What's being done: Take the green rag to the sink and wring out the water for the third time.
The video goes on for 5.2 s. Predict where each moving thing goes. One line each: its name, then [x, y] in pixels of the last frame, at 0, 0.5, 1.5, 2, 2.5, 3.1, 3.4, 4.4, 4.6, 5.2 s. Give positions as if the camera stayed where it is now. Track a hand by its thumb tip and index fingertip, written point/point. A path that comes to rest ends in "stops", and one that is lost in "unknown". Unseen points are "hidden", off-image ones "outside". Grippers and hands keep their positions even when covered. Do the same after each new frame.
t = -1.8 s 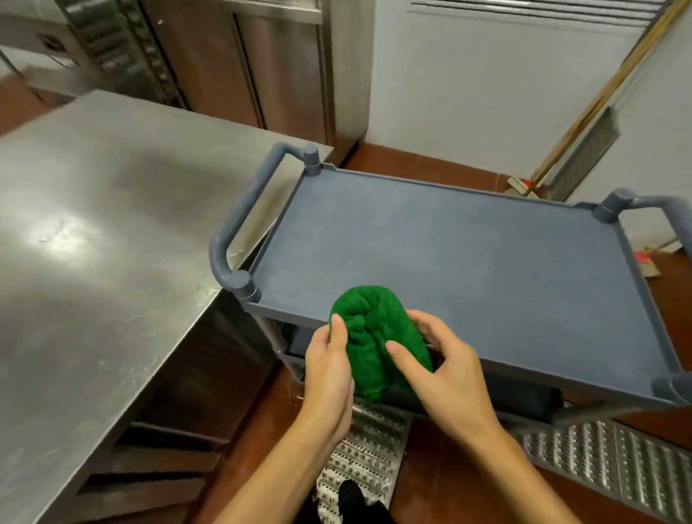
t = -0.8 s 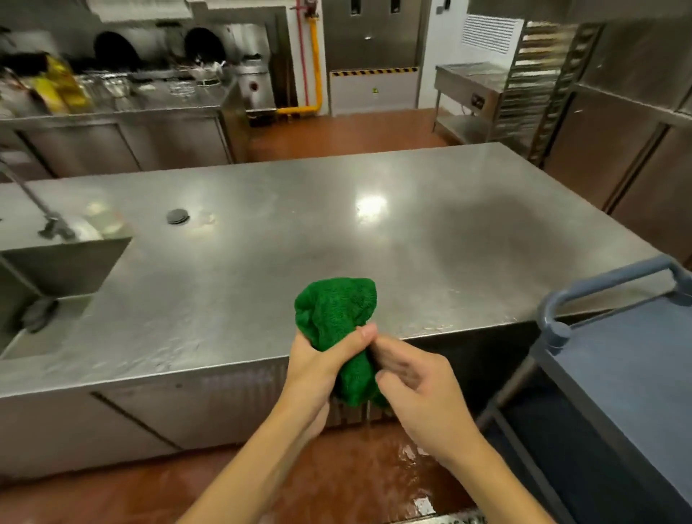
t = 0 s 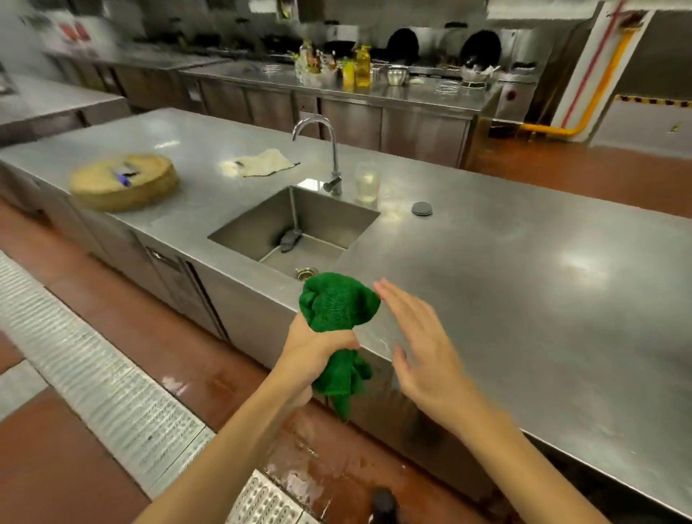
green rag: [339, 330] [323, 262] [285, 175] [287, 178] [287, 180] [283, 166] [286, 180] [286, 162] stops
left hand: [359, 345]/[349, 315] [344, 252]/[339, 245] [266, 159]/[297, 168] [285, 174]/[292, 171] [289, 177]/[289, 178] [287, 163]/[284, 157] [279, 172]/[289, 179] [294, 141]/[287, 149] stops
right hand: [401, 345]/[380, 282] [336, 245]/[315, 206] [305, 174]/[298, 154] [300, 170]/[288, 160] [307, 190]/[302, 165] [282, 186]/[292, 172] [295, 189]/[292, 162] [282, 181]/[285, 176] [280, 176]/[280, 175] [276, 170]/[277, 173]

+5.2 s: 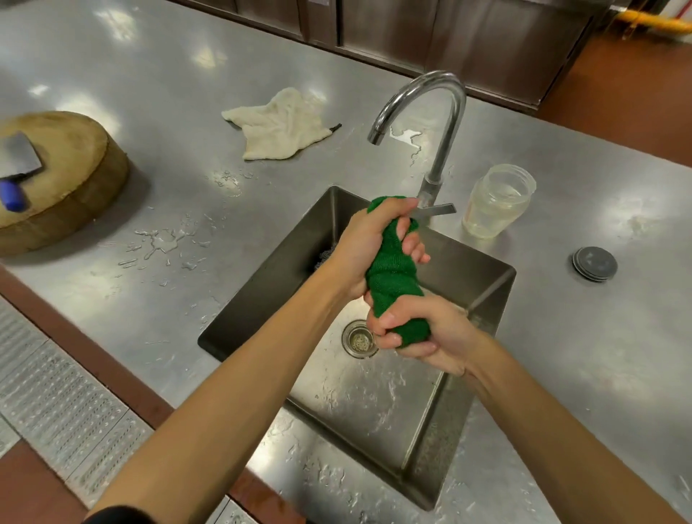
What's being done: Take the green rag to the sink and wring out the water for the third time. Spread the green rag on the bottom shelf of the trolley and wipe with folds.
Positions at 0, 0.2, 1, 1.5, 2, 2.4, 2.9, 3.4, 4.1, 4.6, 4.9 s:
green rag: [394, 272] [379, 270] [258, 463] [344, 403] [378, 368] [389, 433] outside hidden hidden hidden hidden
left hand: [417, 206]/[401, 238] [378, 199]/[387, 224] [123, 404]/[210, 381] [289, 334]/[306, 351] [309, 312]/[338, 324] [312, 333]/[360, 349] outside unknown
right hand: [380, 325]/[372, 308] [385, 273]/[367, 276] outside/[287, 437] [333, 465]/[367, 393] [384, 416]/[405, 358] [377, 460]/[409, 418] outside unknown

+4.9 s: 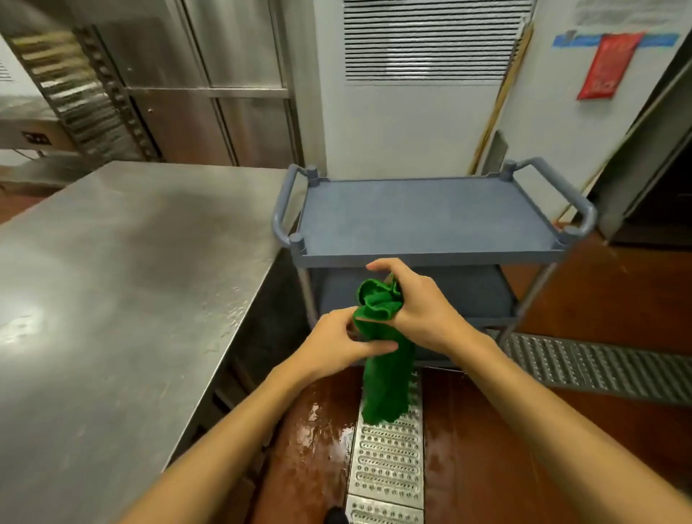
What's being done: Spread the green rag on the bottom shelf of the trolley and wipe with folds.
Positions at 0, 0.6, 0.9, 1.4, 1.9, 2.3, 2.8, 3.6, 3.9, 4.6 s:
green rag: [386, 351] [382, 294] [386, 273] [418, 256] [447, 234] [443, 221] [438, 223] [413, 259] [412, 289] [393, 347]
left hand: [395, 347]/[391, 328] [374, 258]/[391, 262] [376, 234]/[399, 240] [403, 202]/[424, 207] [412, 204]/[414, 218] [396, 187]/[401, 200] [391, 201]/[389, 192] [386, 243]/[379, 233] [377, 292]/[376, 285] [367, 338]/[363, 336]
right hand: [363, 317]/[367, 270] [396, 263]/[407, 257] [422, 294]/[414, 320] [432, 285]/[431, 285] [499, 214]/[498, 213] [506, 189]/[503, 195] [474, 204]/[477, 194] [478, 257]/[465, 251] [443, 295]/[457, 298] [422, 351]/[426, 352]

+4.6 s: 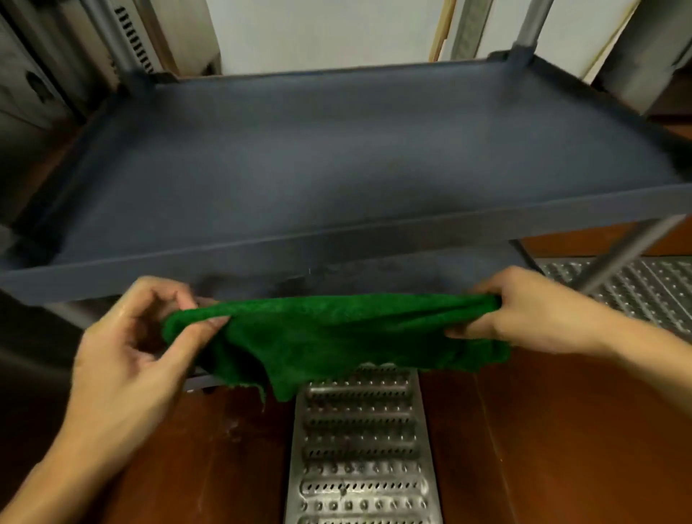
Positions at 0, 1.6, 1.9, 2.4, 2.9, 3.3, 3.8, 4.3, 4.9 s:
green rag: [341, 337] [258, 242] [265, 247] [269, 257] [273, 278] [277, 303] [284, 341] [281, 371] [279, 295]
left hand: [226, 318]/[198, 313] [205, 262]/[212, 252] [223, 282]/[226, 269] [215, 297]/[223, 289] [220, 320]/[226, 313] [227, 349]/[233, 344] [225, 380]/[226, 389] [200, 387]/[199, 388] [204, 260]/[206, 259]
right hand: [448, 332]/[462, 333] [306, 240]/[301, 231] [320, 269]/[305, 251] [335, 280]/[317, 266] [340, 304]/[325, 289] [349, 311]/[333, 307] [358, 340]/[340, 349] [352, 332]/[342, 348] [345, 236]/[326, 230]

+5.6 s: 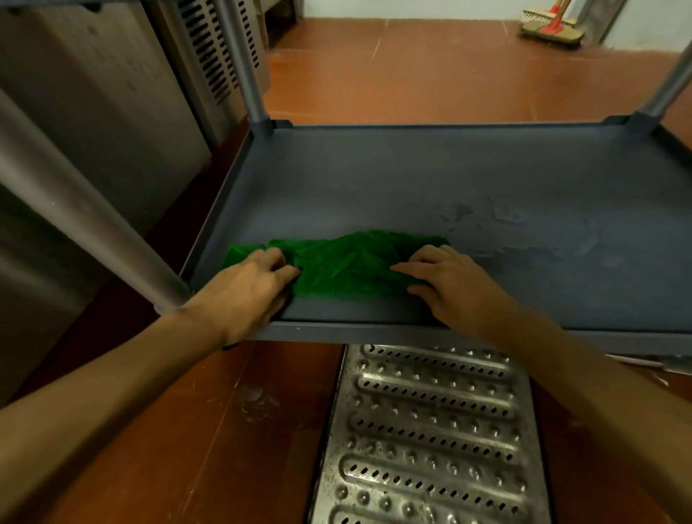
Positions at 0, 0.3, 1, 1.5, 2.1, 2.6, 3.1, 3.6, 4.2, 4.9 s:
green rag: [344, 265] [350, 284] [404, 248] [528, 150] [527, 201] [527, 215] [543, 249] [565, 288] [521, 303] [370, 301]
left hand: [289, 296]/[297, 267] [285, 301]/[304, 280] [334, 223]/[340, 217] [461, 107]/[464, 97] [486, 209]/[490, 187] [490, 223]/[480, 213] [506, 267]/[490, 255] [532, 303]/[508, 295] [483, 325]/[466, 319] [310, 325]/[313, 309]
right hand: [410, 290]/[392, 262] [431, 301]/[396, 283] [488, 224]/[470, 223] [629, 136]/[612, 127] [604, 234]/[577, 194] [629, 248]/[590, 217] [660, 284]/[615, 262] outside/[651, 295] [600, 298]/[601, 315] [425, 308]/[442, 311]

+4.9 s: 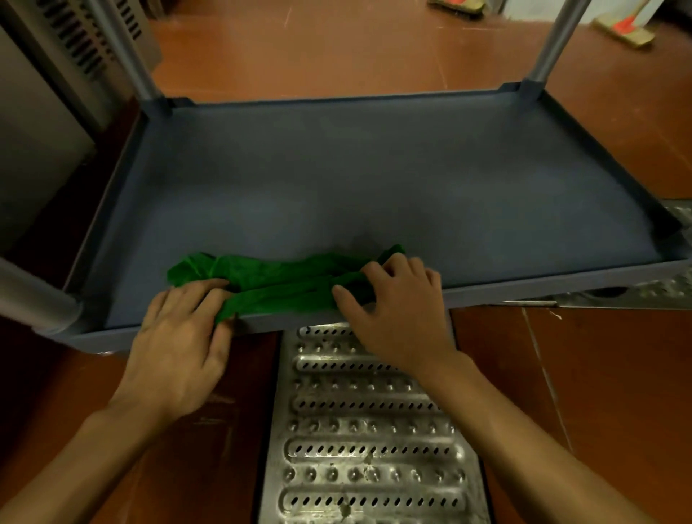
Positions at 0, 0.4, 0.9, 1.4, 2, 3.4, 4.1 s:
green rag: [287, 284] [205, 291] [191, 261] [204, 225] [396, 184] [189, 243] [439, 195]
left hand: [225, 319]/[230, 301] [147, 328]/[145, 311] [135, 247]/[168, 243] [148, 220]/[149, 224] [196, 234]/[195, 243] [303, 352]/[298, 321] [292, 304]/[279, 283]
right hand: [340, 284]/[361, 284] [254, 307]/[266, 292] [152, 279]/[205, 218] [191, 252]/[178, 227] [402, 196]/[405, 174] [161, 288]/[157, 245] [437, 209]/[451, 179]

